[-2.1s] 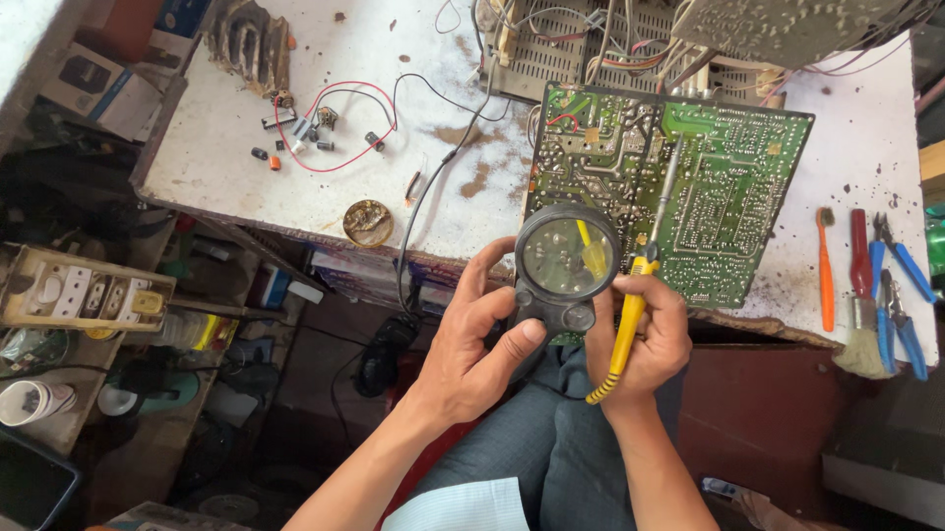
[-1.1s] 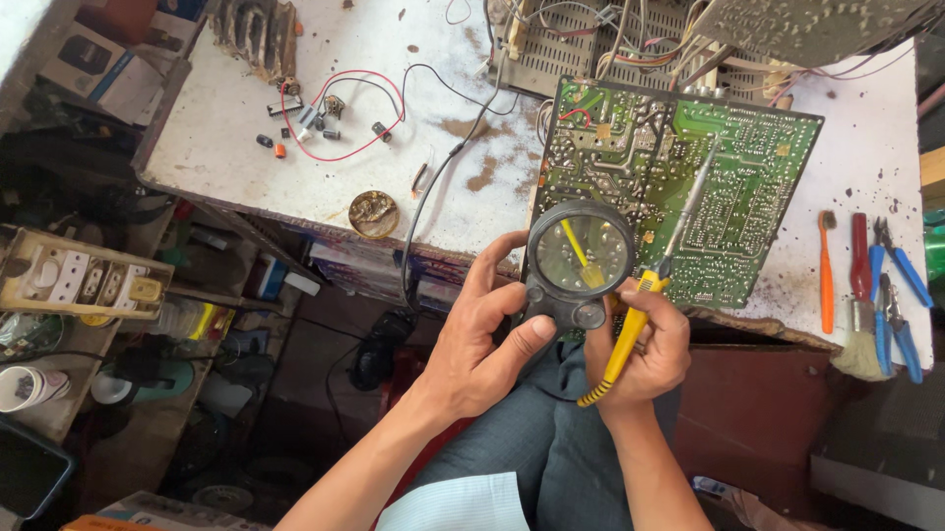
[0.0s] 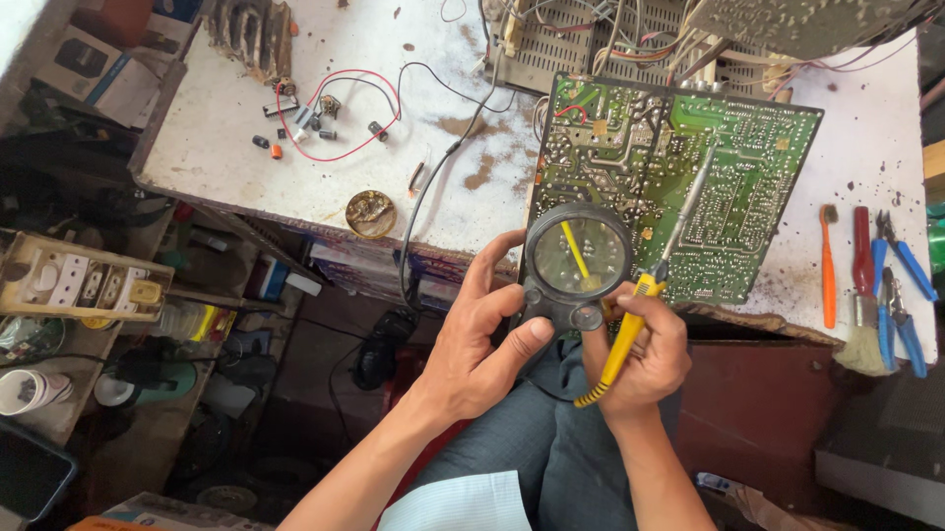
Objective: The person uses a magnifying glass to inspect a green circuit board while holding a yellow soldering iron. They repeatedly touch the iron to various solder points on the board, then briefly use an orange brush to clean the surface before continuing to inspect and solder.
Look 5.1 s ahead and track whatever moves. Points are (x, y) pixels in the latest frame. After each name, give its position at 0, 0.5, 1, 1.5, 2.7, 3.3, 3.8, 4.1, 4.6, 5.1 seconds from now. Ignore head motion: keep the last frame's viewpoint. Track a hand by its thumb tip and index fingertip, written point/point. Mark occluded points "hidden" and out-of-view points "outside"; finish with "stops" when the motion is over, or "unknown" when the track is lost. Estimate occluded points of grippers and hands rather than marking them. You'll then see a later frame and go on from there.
black magnifying glass: (574, 271) (561, 270) (504, 259) (484, 253) (575, 271) stops
yellow soldering iron: (648, 289) (867, 339) (875, 419) (872, 478) (634, 360) (625, 354) (623, 354) (621, 354) (617, 353) (626, 359)
small yellow screwdriver: (588, 280) (817, 283) (810, 293) stops
left hand: (550, 330)/(528, 321) (540, 324)/(548, 298) (505, 312)/(513, 294) (491, 300)/(505, 300) (556, 328)/(554, 301) stops
right hand: (588, 308)/(633, 297) (830, 311)/(873, 312) (915, 465)/(910, 412) (902, 503)/(884, 488) (638, 366)/(650, 345) (622, 350)/(633, 332) (618, 349)/(627, 332) (618, 350)/(627, 333) (614, 350)/(623, 333) (624, 356)/(633, 335)

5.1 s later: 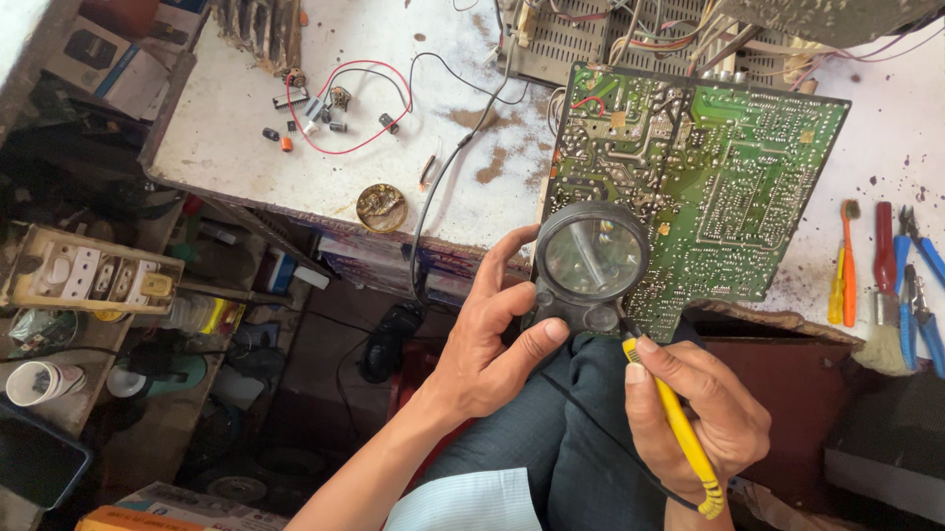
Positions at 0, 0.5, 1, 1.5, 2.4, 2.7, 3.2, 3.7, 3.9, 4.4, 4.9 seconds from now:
yellow soldering iron: (642, 361) (626, 360) (619, 362) (624, 362) (665, 345) (662, 345) (650, 362) (652, 354) (661, 351) (666, 352) (670, 353)
right hand: (640, 359)/(650, 338) (622, 356)/(631, 339) (611, 360)/(621, 341) (618, 358)/(627, 343) (672, 344)/(675, 325) (668, 346)/(672, 326) (648, 364)/(662, 344) (654, 358)/(663, 339) (665, 353)/(671, 334) (670, 352)/(674, 335) (677, 354)/(678, 336)

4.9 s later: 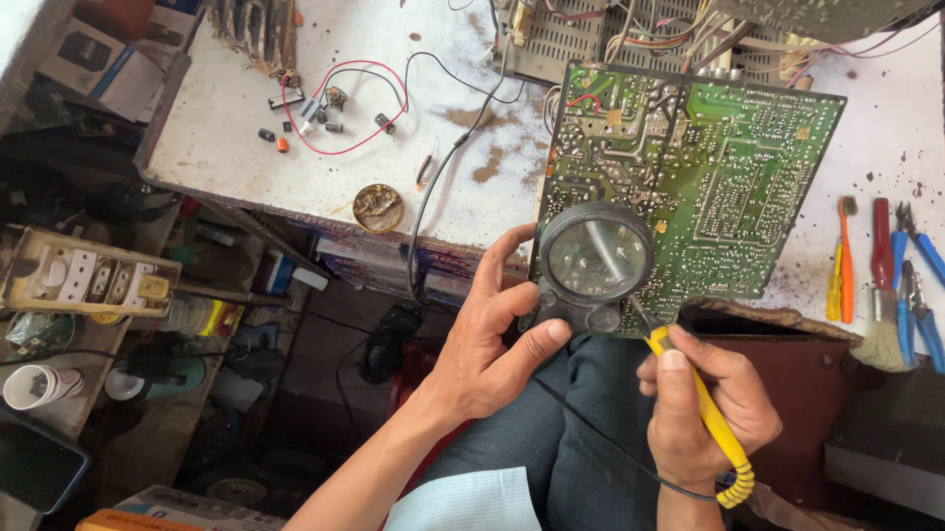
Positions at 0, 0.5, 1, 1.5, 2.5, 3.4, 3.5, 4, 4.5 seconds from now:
black magnifying glass: (592, 273) (591, 274) (592, 273) (593, 273) (569, 270) (573, 267) (576, 265) (590, 278) (597, 278)
yellow soldering iron: (667, 351) (654, 350) (659, 348) (662, 345) (832, 390) (842, 361) (842, 358) (814, 404) (673, 352)
left hand: (567, 333)/(559, 309) (567, 334)/(553, 315) (567, 334)/(559, 310) (567, 333)/(553, 314) (553, 328)/(567, 298) (574, 325)/(581, 299) (577, 324)/(585, 300) (569, 340)/(570, 308) (574, 340)/(559, 317)
right hand: (675, 352)/(676, 334) (659, 352)/(665, 333) (666, 351)/(670, 332) (667, 348)/(671, 331) (858, 397)/(846, 393) (848, 354)/(848, 345) (846, 350)/(848, 341) (840, 407)/(829, 405) (684, 352)/(683, 338)

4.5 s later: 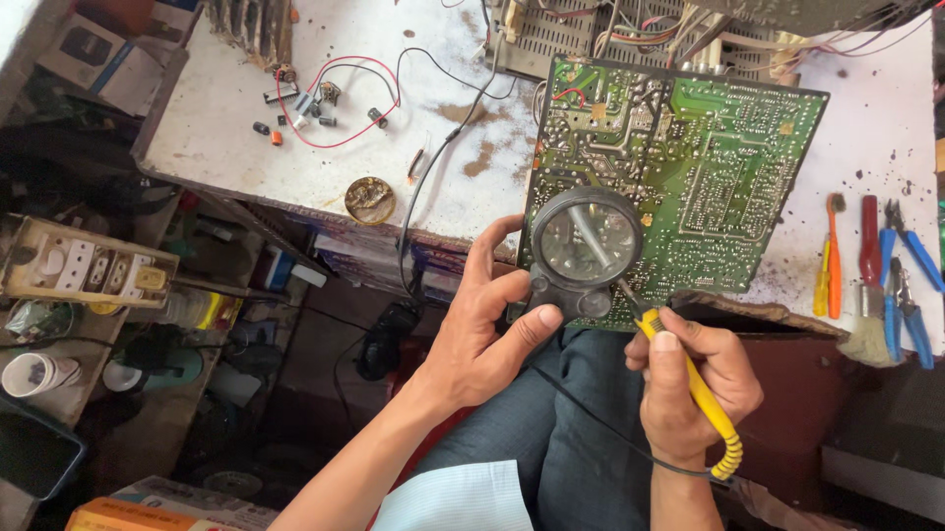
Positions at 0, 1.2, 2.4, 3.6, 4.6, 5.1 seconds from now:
yellow soldering iron: (657, 333) (653, 329) (651, 329) (657, 324) (675, 307) (674, 300)
right hand: (668, 332)/(667, 319) (658, 330)/(659, 315) (658, 331)/(659, 318) (664, 326)/(663, 312) (706, 303)/(686, 298) (704, 292)/(677, 295)

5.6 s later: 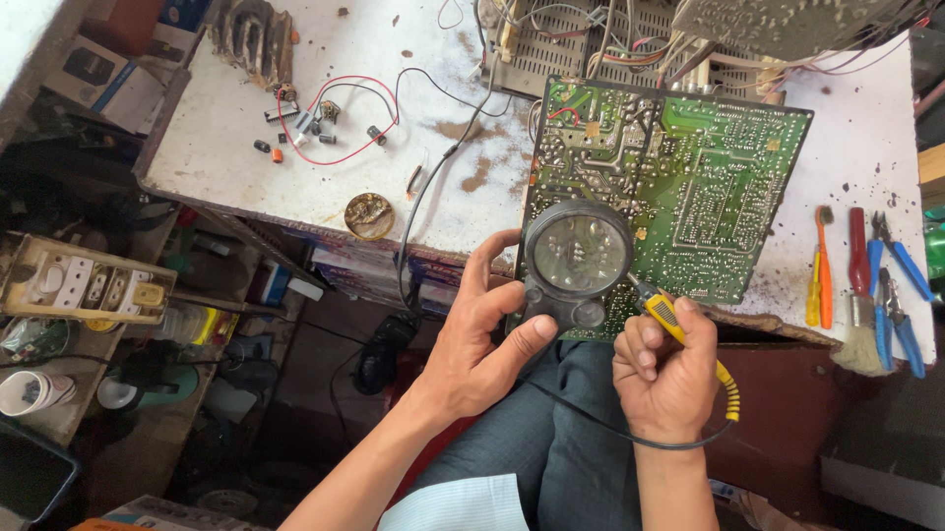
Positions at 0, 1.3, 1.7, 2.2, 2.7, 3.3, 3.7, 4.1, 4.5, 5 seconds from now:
yellow soldering iron: (661, 310) (644, 328) (638, 330) (642, 329) (638, 333) (633, 333) (635, 335) (617, 334) stops
left hand: (553, 327)/(540, 311) (551, 327)/(546, 309) (551, 327)/(546, 309) (552, 327)/(549, 303) (552, 325)/(541, 307) (549, 326)/(533, 313) (548, 324)/(547, 300) stops
right hand: (690, 303)/(669, 312) (655, 329)/(650, 320) (649, 331)/(644, 321) (656, 330)/(651, 321) (642, 331)/(643, 318) (635, 332)/(640, 317) (637, 335)/(642, 319) (619, 337)/(626, 316) stops

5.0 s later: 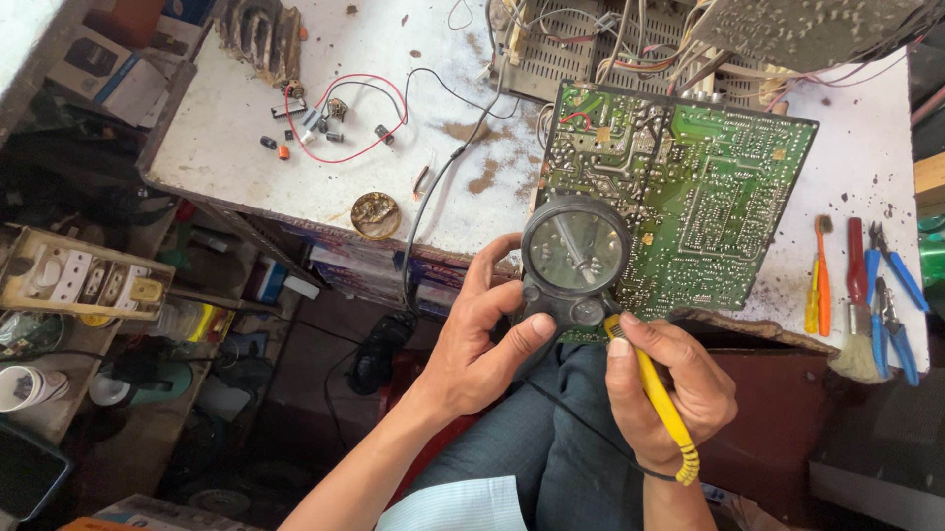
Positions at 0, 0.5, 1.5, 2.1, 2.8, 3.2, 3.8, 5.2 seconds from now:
black magnifying glass: (573, 265) (573, 265) (585, 264) (587, 280) (574, 282) stops
yellow soldering iron: (623, 338) (633, 336) (671, 331) (684, 348) (639, 361) (648, 369) (645, 366) (639, 358)
left hand: (551, 328)/(556, 301) (552, 327)/(557, 298) (558, 332)/(548, 312) (561, 345)/(554, 321) (554, 343)/(542, 322) stops
right hand: (624, 339)/(635, 316) (636, 339)/(644, 320) (682, 327)/(668, 327) (690, 354)/(688, 350) (637, 363)/(649, 346) (650, 369)/(662, 355) (649, 367)/(653, 351) (644, 355)/(644, 341)

